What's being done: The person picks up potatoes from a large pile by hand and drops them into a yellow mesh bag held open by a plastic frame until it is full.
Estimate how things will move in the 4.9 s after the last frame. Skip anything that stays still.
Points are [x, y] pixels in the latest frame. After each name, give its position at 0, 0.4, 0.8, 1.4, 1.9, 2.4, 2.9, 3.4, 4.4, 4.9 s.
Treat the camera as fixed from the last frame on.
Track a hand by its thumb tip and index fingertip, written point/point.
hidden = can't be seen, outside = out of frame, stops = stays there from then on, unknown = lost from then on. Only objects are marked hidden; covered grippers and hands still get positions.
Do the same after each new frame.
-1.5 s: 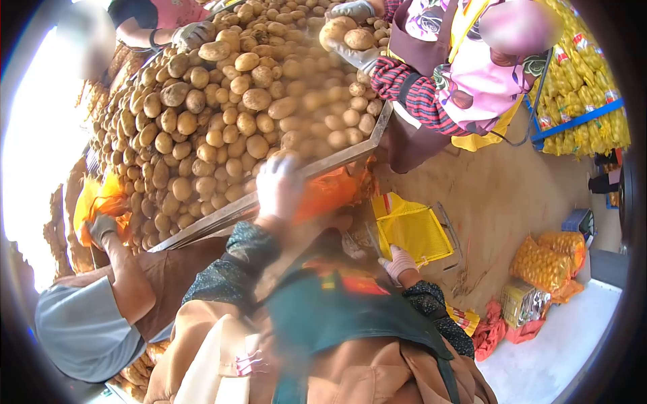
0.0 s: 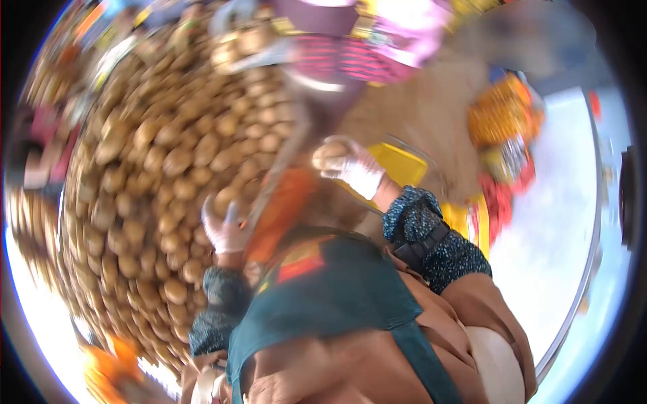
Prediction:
round potato: hidden hidden hidden hidden hidden hidden [181, 160] [204, 189] hidden hidden
large oval potato: hidden hidden hidden hidden hidden hidden [212, 145] [234, 166] hidden hidden
left hand: [237, 208]/[216, 195] [253, 192]/[235, 179] [272, 181]/[252, 168] [379, 180]/[379, 172] [220, 215]/[202, 206] [191, 188]/[161, 176] [196, 171]/[171, 151] [181, 190]/[207, 174] [210, 156]/[209, 158] [292, 192]/[278, 172]
right hand: [327, 161]/[325, 145] [418, 279]/[422, 273] [423, 311]/[425, 311] [427, 267]/[426, 261] [366, 219]/[364, 206] [218, 176]/[208, 151] [209, 160]/[212, 132] [238, 138]/[227, 149] [386, 176]/[390, 164] [312, 186]/[303, 164]

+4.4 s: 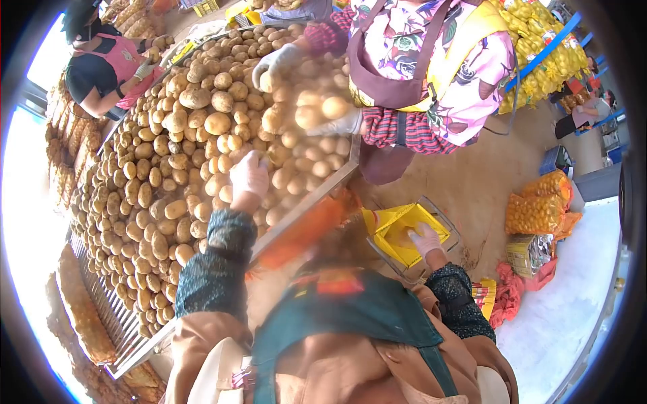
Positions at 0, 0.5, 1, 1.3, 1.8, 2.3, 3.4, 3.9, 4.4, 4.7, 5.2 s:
brown potato: hidden hidden [462, 259] [444, 353] hidden hidden hidden hidden hidden hidden hidden
oval potato: hidden hidden hidden hidden hidden hidden [238, 160] [227, 153] [222, 178] hidden hidden
left hand: [265, 159]/[263, 160] [322, 214]/[316, 194] [298, 226]/[283, 203] [301, 222]/[289, 196] [298, 229]/[284, 204] [295, 230]/[285, 203] [214, 195]/[216, 173] [220, 193]/[212, 174] [178, 160]/[191, 156] [197, 168]/[207, 163] [222, 150]/[228, 129]
right hand: [409, 233]/[416, 223] [340, 216]/[339, 195] [450, 260]/[468, 248] [439, 354]/[447, 352] [384, 380]/[390, 377] [427, 273]/[429, 266] [236, 170]/[240, 149] [228, 146]/[226, 141] [204, 167]/[209, 157] [212, 194]/[216, 177] [254, 203]/[258, 175]

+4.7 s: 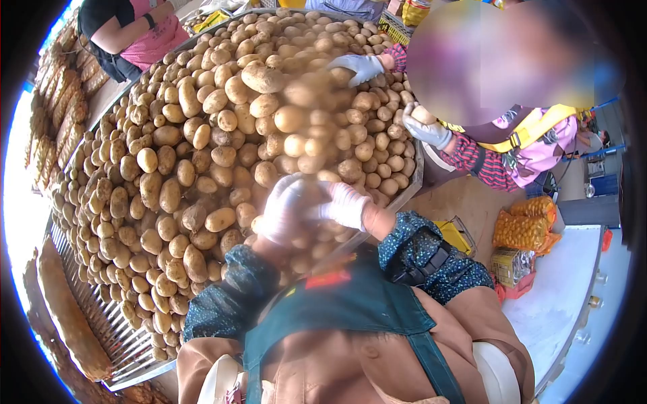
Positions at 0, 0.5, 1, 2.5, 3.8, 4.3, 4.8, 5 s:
brown potato: hidden hidden [399, 227] [465, 279] hidden hidden hidden hidden
round golden potato: hidden hidden hidden hidden [456, 269] [422, 232] [433, 248] [437, 254]
left hand: [304, 185]/[311, 178] [300, 155]/[310, 131] [307, 168]/[301, 154] [449, 252]/[446, 245] [459, 258]/[461, 263] [431, 262]/[430, 238] [448, 259]/[439, 242] [441, 265]/[439, 243]
right hand: [305, 214]/[301, 190] [355, 227]/[356, 196] [393, 244]/[397, 212] [468, 282]/[461, 276] [465, 259]/[460, 248] [427, 277]/[432, 258] [427, 260]/[437, 235] [440, 263]/[443, 244]

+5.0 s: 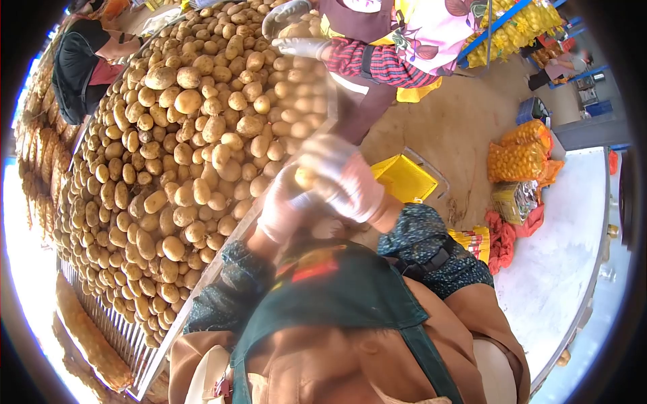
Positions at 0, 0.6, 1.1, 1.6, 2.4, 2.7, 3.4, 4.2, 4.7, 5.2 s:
round golden potato: [307, 177] [300, 176] [295, 179] [290, 187] [387, 181] hidden hidden hidden hidden hidden
large pale potato: hidden hidden hidden hidden hidden hidden hidden hidden [212, 134] [365, 187]
small round potato: hidden hidden hidden hidden hidden hidden hidden hidden [233, 148] [369, 205]
brown potato: hidden hidden hidden hidden hidden hidden hidden [172, 178] [192, 179] [314, 187]
left hand: [320, 191]/[318, 166] [308, 198]/[287, 159] [312, 200]/[293, 170] [299, 200]/[278, 170] [237, 169]/[227, 155] [218, 154]/[208, 136] [222, 172]/[215, 154] [159, 163]/[171, 161] [178, 157]/[195, 150] [313, 163]/[322, 167]
right hand: [313, 188]/[304, 162] [322, 160]/[320, 144] [288, 185]/[288, 159] [290, 156]/[287, 167] [377, 188]/[385, 169] [379, 176]/[386, 159] [228, 151]/[220, 135] [210, 138]/[210, 125] [226, 107]/[207, 133] [380, 174]/[366, 184]

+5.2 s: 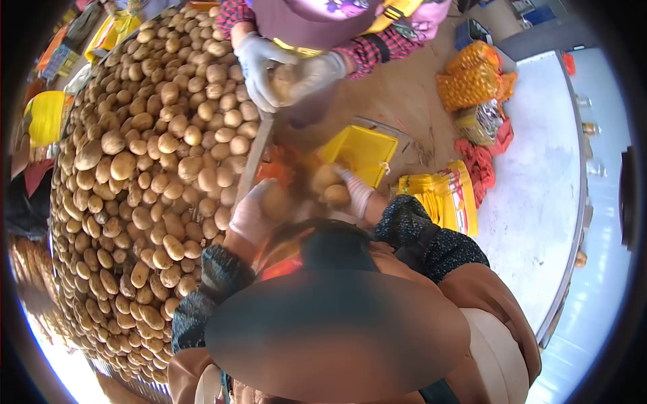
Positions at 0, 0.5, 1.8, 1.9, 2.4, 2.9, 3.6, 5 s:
small round potato: [337, 196] [357, 183] hidden hidden hidden hidden hidden hidden
long oval potato: hidden hidden [130, 302] [140, 310] hidden hidden [236, 249] hidden
small golden potato: hidden hidden [141, 240] [140, 244] [137, 263] [151, 257] [299, 206] hidden
pale oval potato: hidden hidden hidden hidden [119, 258] [129, 243] [280, 179] hidden
left hand: [264, 179]/[275, 178] [293, 184]/[291, 177] [121, 309]/[118, 295] [125, 310]/[126, 299] [153, 299]/[145, 292] [151, 293]/[147, 281] [224, 217]/[239, 197] [308, 153]/[320, 168]
right hand: [336, 161]/[326, 176] [352, 167]/[348, 168] [128, 232]/[129, 233] [139, 258]/[137, 254] [119, 268]/[123, 256] [127, 239]/[131, 245] [293, 172]/[280, 182] [584, 191]/[584, 199]

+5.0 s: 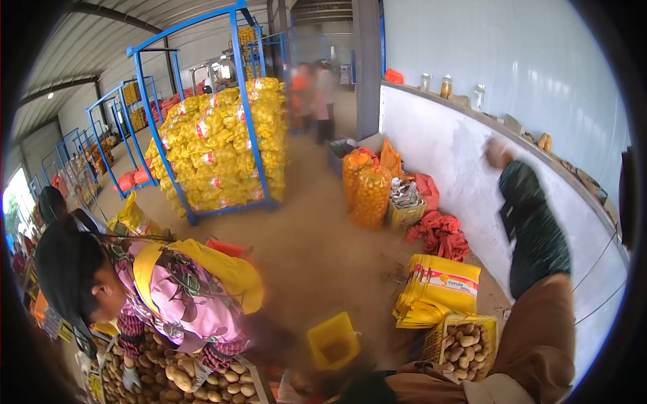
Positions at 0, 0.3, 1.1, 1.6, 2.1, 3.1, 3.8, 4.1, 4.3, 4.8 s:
tan potato: hidden hidden [300, 390] [304, 388] [308, 386] [302, 351] [391, 342] [470, 342] hidden hidden
left hand: [288, 370]/[304, 372] [295, 373]/[307, 381] [292, 375]/[305, 377] [295, 382]/[301, 379] [301, 369]/[310, 368] [317, 347]/[308, 338] [325, 377]/[327, 373] [333, 371]/[335, 369] [329, 363]/[332, 364] outside
right hand: [466, 163]/[475, 162] [531, 103]/[531, 110] [440, 345]/[437, 342] [373, 193]/[370, 188] [372, 162]/[371, 156] [337, 310]/[323, 299] [393, 352]/[389, 339] [465, 346]/[471, 341] [474, 342]/[480, 334] [331, 362]/[322, 358]

